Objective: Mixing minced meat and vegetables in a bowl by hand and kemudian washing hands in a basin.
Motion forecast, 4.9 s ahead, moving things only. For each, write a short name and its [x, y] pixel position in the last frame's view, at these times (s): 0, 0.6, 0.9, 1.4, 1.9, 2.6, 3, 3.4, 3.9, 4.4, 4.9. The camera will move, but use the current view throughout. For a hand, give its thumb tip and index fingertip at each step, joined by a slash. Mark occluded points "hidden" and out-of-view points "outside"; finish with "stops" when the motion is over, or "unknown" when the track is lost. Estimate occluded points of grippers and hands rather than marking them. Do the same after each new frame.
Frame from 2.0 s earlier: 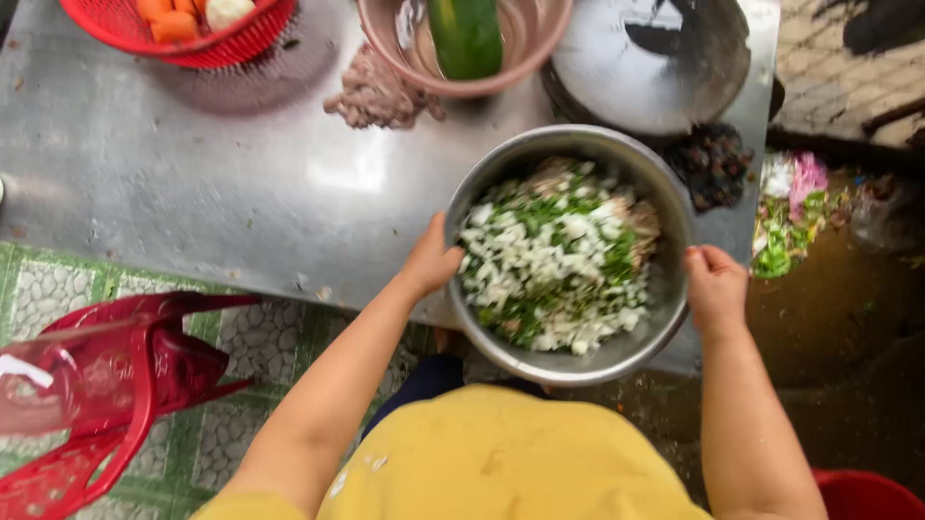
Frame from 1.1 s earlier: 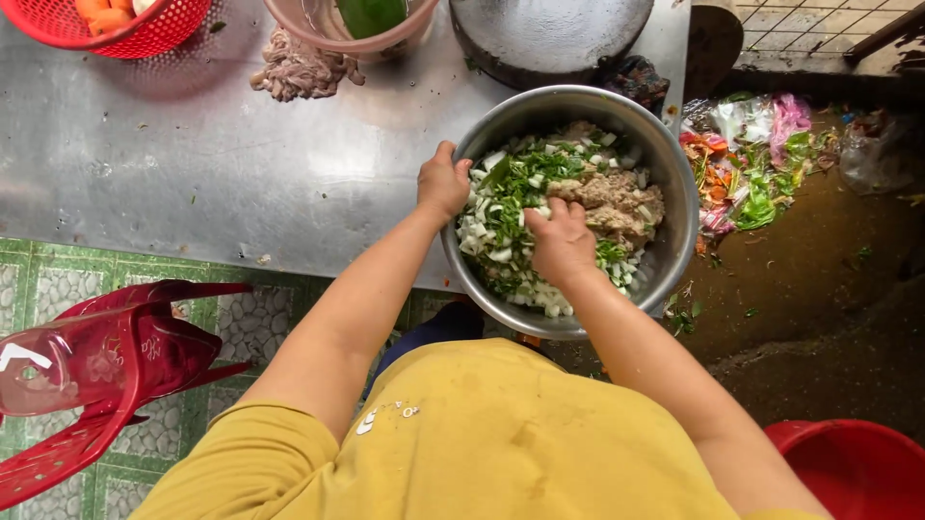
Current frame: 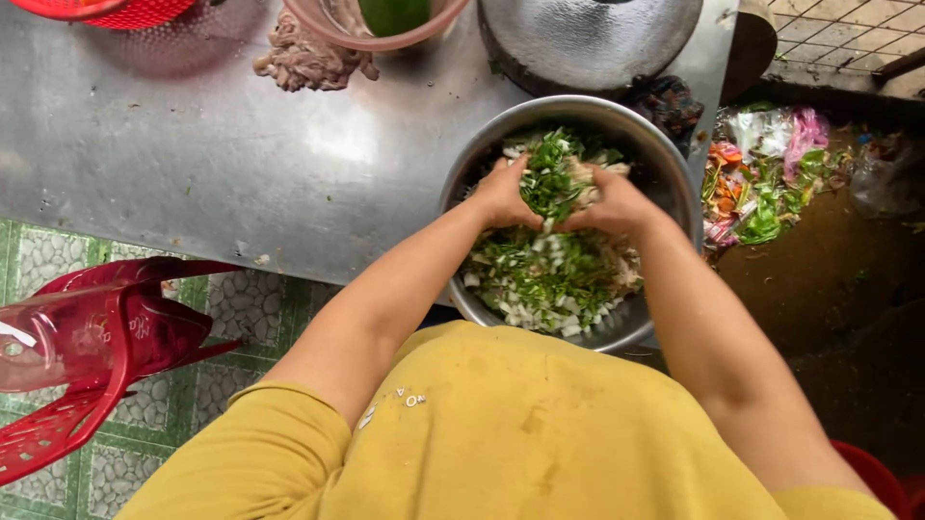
minced meat and chopped vegetable mixture: [555, 231] [574, 228] [555, 230] [571, 224] [561, 205] [558, 215] [566, 226] [563, 222] [568, 233] [569, 244] [573, 228]
left hand: [540, 233]/[531, 147] [546, 267]/[524, 181] [547, 235]/[495, 154] [546, 256]/[544, 182] [527, 215]/[521, 207] [562, 202]/[517, 147] [543, 206]/[526, 204] [553, 244]/[499, 162] [531, 211]/[518, 206] [555, 203]/[533, 165] [549, 193]/[539, 192]
right hand: [564, 227]/[579, 177] [614, 241]/[627, 193] [550, 195]/[545, 160] [599, 299]/[621, 218] [581, 192]/[581, 185] [559, 193]/[559, 157] [614, 253]/[597, 216] [554, 177]/[552, 158] [576, 203]/[590, 198] [543, 202]/[539, 192] [575, 296]/[568, 247]

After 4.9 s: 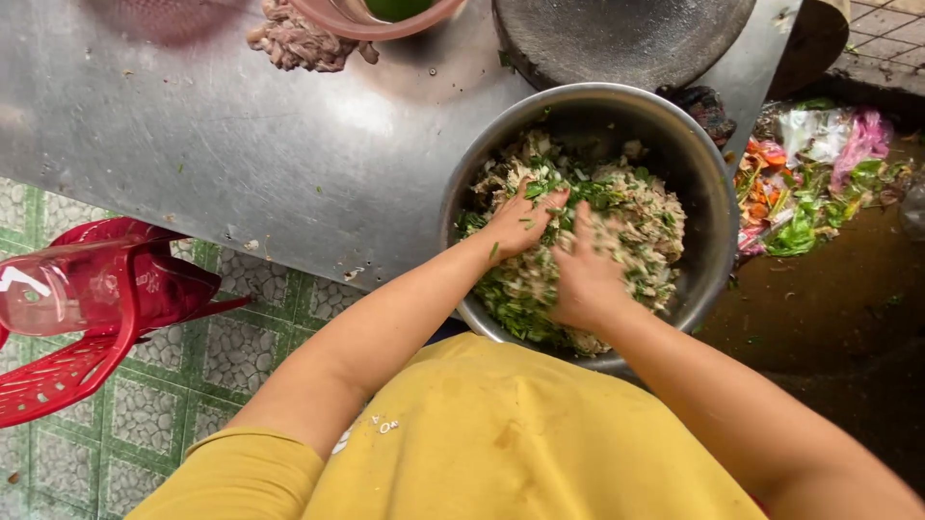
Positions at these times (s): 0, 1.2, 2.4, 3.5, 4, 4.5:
left hand: [551, 199]/[541, 195] [553, 204]/[546, 203] [568, 164]/[525, 148] [586, 171]/[583, 104] [537, 240]/[487, 183] [541, 217]/[546, 212]
right hand: [566, 312]/[564, 259] [563, 211]/[567, 190] [590, 181]/[631, 138] [536, 240]/[545, 214] [576, 221]/[586, 153] [577, 208]/[575, 193]

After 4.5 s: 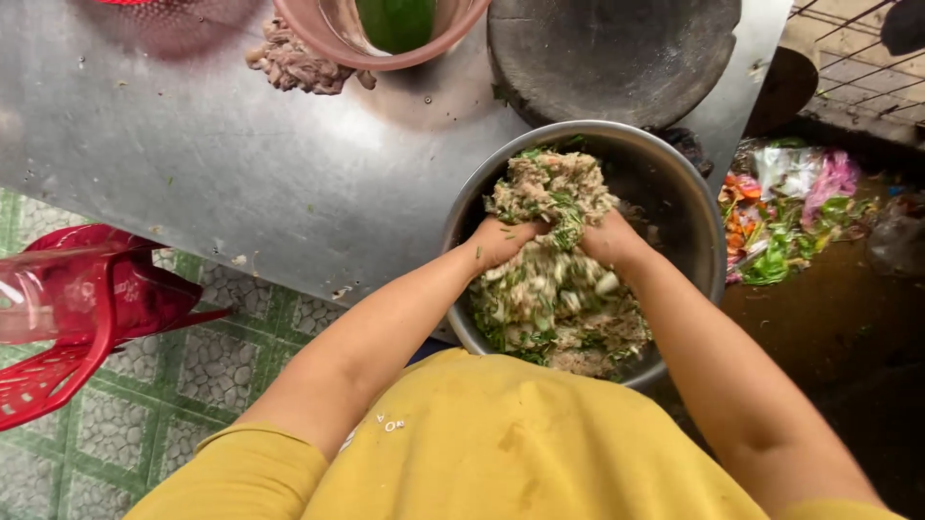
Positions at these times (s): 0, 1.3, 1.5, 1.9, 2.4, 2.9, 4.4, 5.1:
minced meat and chopped vegetable mixture: [561, 263] [585, 255] [576, 247] [577, 240] [583, 258] [592, 238] [572, 245] [588, 232]
left hand: [543, 229]/[548, 224] [523, 226]/[520, 225] [521, 216]/[513, 221] [545, 240]/[506, 188] [578, 240]/[570, 238] [579, 218]/[588, 218] [547, 264]/[560, 248] [532, 247]/[559, 166]
right hand: [579, 221]/[578, 207] [566, 322]/[581, 249] [597, 264]/[592, 254] [604, 223]/[607, 223] [619, 233]/[621, 239] [618, 251]/[626, 259] [591, 277]/[583, 265] [604, 286]/[624, 172]

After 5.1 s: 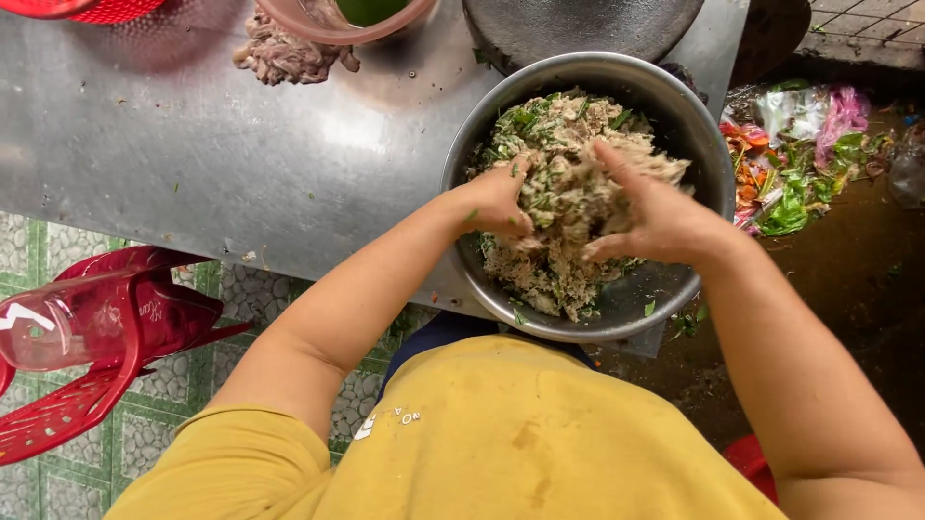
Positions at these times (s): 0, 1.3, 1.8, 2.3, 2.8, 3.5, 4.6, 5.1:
minced meat and chopped vegetable mixture: [569, 202] [576, 194] [575, 198] [566, 199] [559, 211] [568, 218] [546, 204] [532, 245]
left hand: [517, 225]/[535, 142] [580, 234]/[579, 207] [559, 210]/[537, 177] [511, 204]/[526, 172] [566, 227]/[539, 191] [554, 233]/[501, 187] [515, 172]/[508, 123] [569, 161]/[563, 165]
right hand: [589, 252]/[595, 138] [576, 241]/[583, 213] [604, 237]/[644, 177] [581, 224]/[581, 225] [571, 213]/[587, 202] [609, 217]/[605, 153] [534, 139]/[524, 106] [555, 194]/[558, 172]

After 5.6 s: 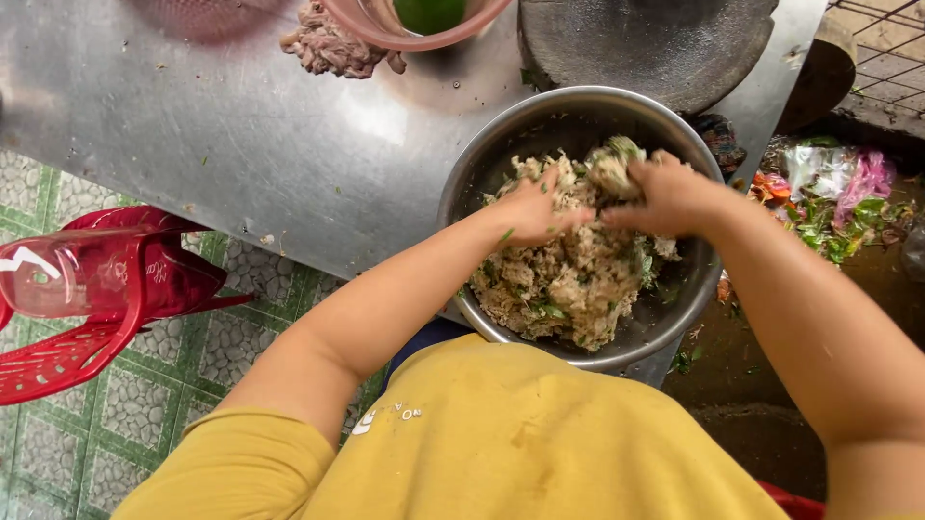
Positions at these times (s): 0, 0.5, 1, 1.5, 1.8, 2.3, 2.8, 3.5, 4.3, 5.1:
minced meat and chopped vegetable mixture: [567, 254] [547, 272] [561, 256] [561, 246] [561, 258] [570, 232] [559, 230] [551, 238] [564, 238] [551, 205]
left hand: [586, 220]/[555, 164] [527, 259]/[518, 204] [526, 220]/[510, 215] [538, 261]/[487, 192] [539, 201]/[532, 204] [552, 205]/[559, 196] [547, 200]/[541, 183] [498, 186]/[489, 203] [524, 252]/[525, 212] [506, 211]/[528, 186]
right hand: [604, 225]/[626, 192] [515, 234]/[539, 202] [594, 264]/[566, 222] [605, 284]/[610, 207] [619, 214]/[625, 215] [590, 235]/[588, 205] [512, 291]/[514, 266] [625, 231]/[631, 221] [590, 248]/[584, 236] [552, 238]/[540, 236]

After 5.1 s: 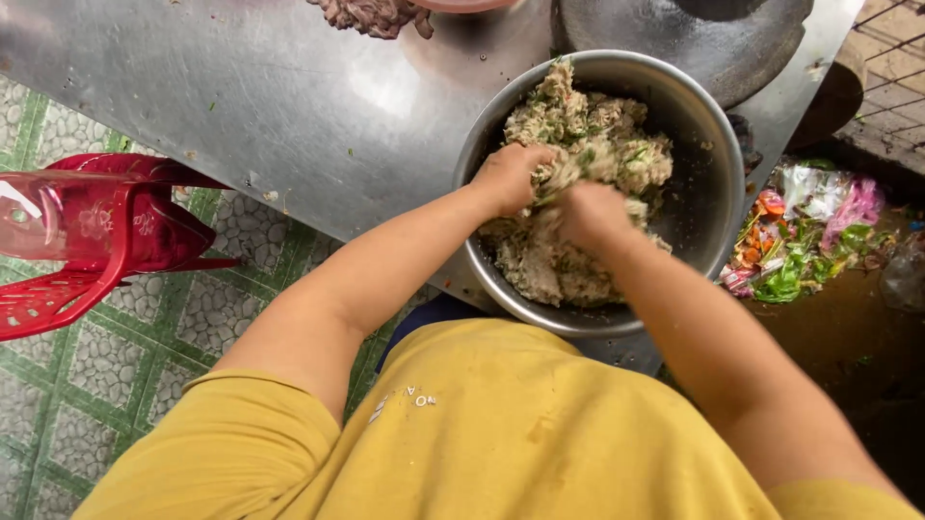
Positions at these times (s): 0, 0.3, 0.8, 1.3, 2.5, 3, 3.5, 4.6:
minced meat and chopped vegetable mixture: [575, 188] [587, 194] [574, 215] [583, 202] [599, 185] [589, 228] [582, 248] [602, 258]
left hand: [530, 189]/[554, 165] [519, 206]/[536, 193] [550, 196]/[532, 201] [564, 263]/[573, 232] [538, 211]/[538, 176] [551, 226]/[532, 169] [559, 196]/[535, 184] [591, 200]/[594, 192]
right hand: [572, 222]/[558, 219] [600, 230]/[605, 175] [632, 234]/[606, 246] [599, 257]/[595, 230] [562, 248]/[552, 202] [604, 177]/[607, 131] [585, 276]/[584, 253] [633, 261]/[639, 243]

